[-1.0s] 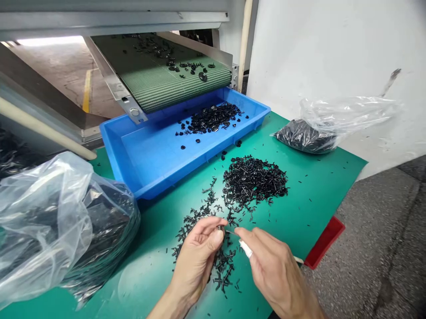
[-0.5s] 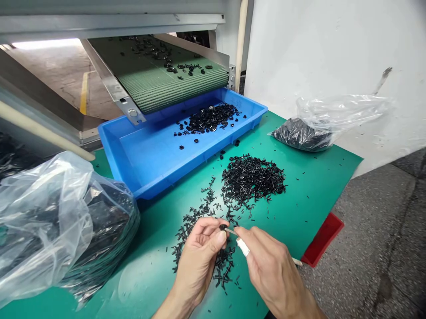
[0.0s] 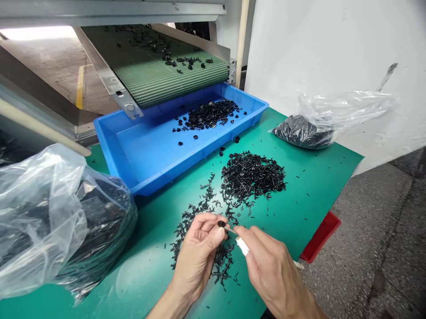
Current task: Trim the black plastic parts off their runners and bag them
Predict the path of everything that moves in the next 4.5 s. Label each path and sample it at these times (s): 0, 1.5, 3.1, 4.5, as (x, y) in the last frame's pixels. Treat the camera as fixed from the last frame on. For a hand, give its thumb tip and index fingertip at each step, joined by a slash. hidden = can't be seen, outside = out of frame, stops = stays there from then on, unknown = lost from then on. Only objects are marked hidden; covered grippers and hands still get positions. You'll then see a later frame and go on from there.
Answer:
white-handled trimming knife: (262, 247) (272, 215) (297, 195) (295, 176)
pile of black plastic parts and runners: (252, 175) (252, 175) (258, 202) (253, 198)
left hand: (223, 228)/(216, 221) (233, 239)/(241, 233) (250, 174)/(256, 177) (248, 160)/(253, 152)
right hand: (253, 243)/(232, 230) (254, 205)/(242, 201) (286, 184)/(274, 180) (283, 170)/(274, 171)

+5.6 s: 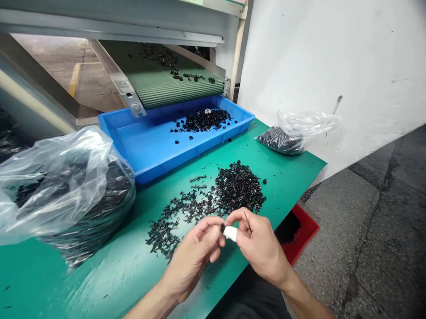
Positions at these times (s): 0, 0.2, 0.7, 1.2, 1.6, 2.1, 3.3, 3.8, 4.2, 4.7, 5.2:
white-handled trimming knife: (252, 234) (245, 239) (243, 250) (246, 248) (247, 249) (243, 251) (230, 221) (235, 243) (237, 246) (235, 212) (227, 228)
handful of round black plastic parts: (222, 229) (215, 232) (210, 229) (209, 229) (210, 232) (207, 235) hidden (201, 228) (203, 229) (199, 223) (194, 227)
left hand: (220, 227)/(225, 223) (215, 233)/(218, 224) (209, 230)/(210, 223) (211, 232)/(209, 223) (211, 230)/(211, 224) (211, 234)/(212, 234) (193, 221)/(202, 222) (202, 226)/(200, 226) (205, 229)/(199, 232) (199, 223)/(201, 218) (201, 222)/(204, 217)
right hand: (237, 232)/(227, 230) (236, 235)/(221, 223) (235, 243)/(219, 237) (237, 245)/(219, 235) (236, 245)/(220, 238) (224, 242)/(215, 235) (215, 217)/(203, 218) (222, 236)/(208, 231) (218, 236)/(209, 235) (220, 207)/(212, 209) (211, 220)/(205, 229)

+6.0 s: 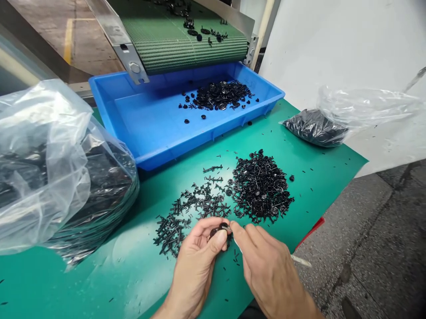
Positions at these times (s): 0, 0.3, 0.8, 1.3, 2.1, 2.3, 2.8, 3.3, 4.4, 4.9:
white-handled trimming knife: (266, 245) (262, 253) (255, 205) (262, 244) (268, 260) (269, 259) (265, 261) (241, 203) (260, 247) (271, 249)
handful of round black plastic parts: (218, 230) (216, 232) (216, 231) (216, 231) (213, 235) (214, 234) (213, 235) hidden (208, 234) (213, 232)
left hand: (225, 231)/(222, 221) (226, 229)/(223, 224) (216, 224)/(220, 223) (226, 228)/(223, 221) (225, 230)/(220, 227) (225, 230)/(221, 229) (226, 227)/(224, 225) (210, 224)/(214, 229) (220, 228)/(220, 225) (227, 230)/(222, 221)
right hand: (244, 238)/(230, 226) (241, 239)/(233, 251) (232, 199)/(225, 202) (250, 239)/(226, 217) (245, 245)/(234, 230) (245, 244)/(234, 230) (249, 233)/(238, 241) (217, 193)/(218, 205) (236, 236)/(214, 232) (252, 240)/(233, 237)

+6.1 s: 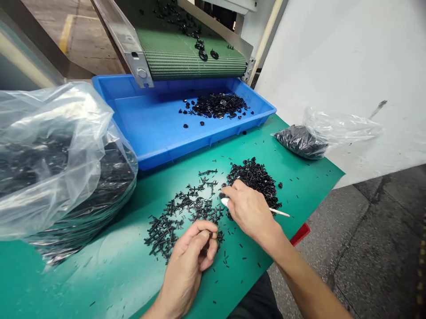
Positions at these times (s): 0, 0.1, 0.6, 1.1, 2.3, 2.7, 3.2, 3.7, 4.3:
white-handled trimming knife: (256, 205) (255, 202) (253, 243) (258, 248) (272, 231) (270, 246) (274, 258) (276, 260) (277, 259)
handful of round black plastic parts: (206, 245) (204, 247) (209, 232) (208, 232) (223, 247) (206, 241) (222, 238) (227, 232) (227, 230)
left hand: (210, 227)/(216, 230) (210, 226)/(217, 230) (214, 226)/(216, 224) (215, 227)/(216, 222) (226, 224)/(231, 223) (208, 217)/(216, 234) (238, 234)/(237, 226) (240, 231)/(237, 229) (236, 228)/(235, 225)
right hand: (232, 196)/(227, 197) (232, 196)/(227, 199) (241, 239)/(217, 222) (238, 239)/(222, 226) (255, 221)/(248, 226) (253, 235)/(240, 228) (250, 242)/(229, 231) (260, 248)/(244, 248) (262, 244)/(244, 232)

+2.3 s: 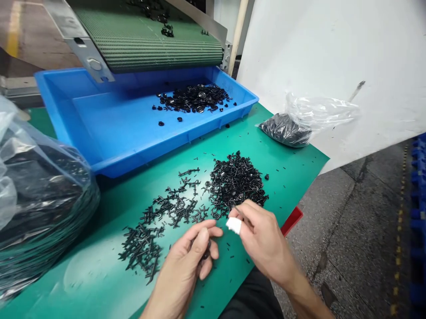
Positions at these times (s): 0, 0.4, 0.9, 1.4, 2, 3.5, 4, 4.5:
white-handled trimming knife: (257, 228) (256, 243) (258, 257) (261, 258) (262, 256) (249, 225) (244, 225) (243, 222)
handful of round black plastic parts: (206, 252) (183, 250) (203, 242) (208, 236) (208, 234) (191, 230) (179, 249) (188, 252)
left hand: (207, 227)/(215, 224) (186, 222)/(195, 240) (220, 237)/(221, 227) (222, 233)/(220, 230) (218, 230)/(217, 227) (196, 225)/(193, 210) (178, 220)/(181, 239) (197, 227)/(204, 232)
right hand: (239, 220)/(231, 226) (238, 234)/(225, 228) (233, 243)/(210, 235) (245, 247)/(229, 249) (246, 244)/(228, 232) (231, 214)/(220, 199) (220, 222)/(218, 216) (223, 218)/(216, 213)

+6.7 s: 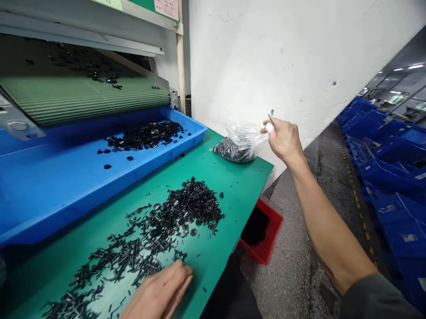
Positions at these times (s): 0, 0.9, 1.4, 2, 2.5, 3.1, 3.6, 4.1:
white-handled trimming knife: (278, 131) (220, 234) (207, 264) (210, 267) (211, 266) (234, 236) (217, 260) (216, 265)
left hand: (190, 288)/(184, 279) (178, 256)/(186, 258) (168, 258)/(176, 258) (168, 261)/(179, 258) (173, 262)/(179, 259) (171, 252)/(181, 260) (177, 258)/(182, 252) (180, 260)/(180, 254)
right hand: (273, 128)/(262, 124) (201, 234)/(197, 233) (196, 262)/(174, 252) (189, 268)/(177, 266) (196, 263)/(185, 273) (216, 228)/(209, 226) (203, 260)/(185, 253) (194, 262)/(185, 254)

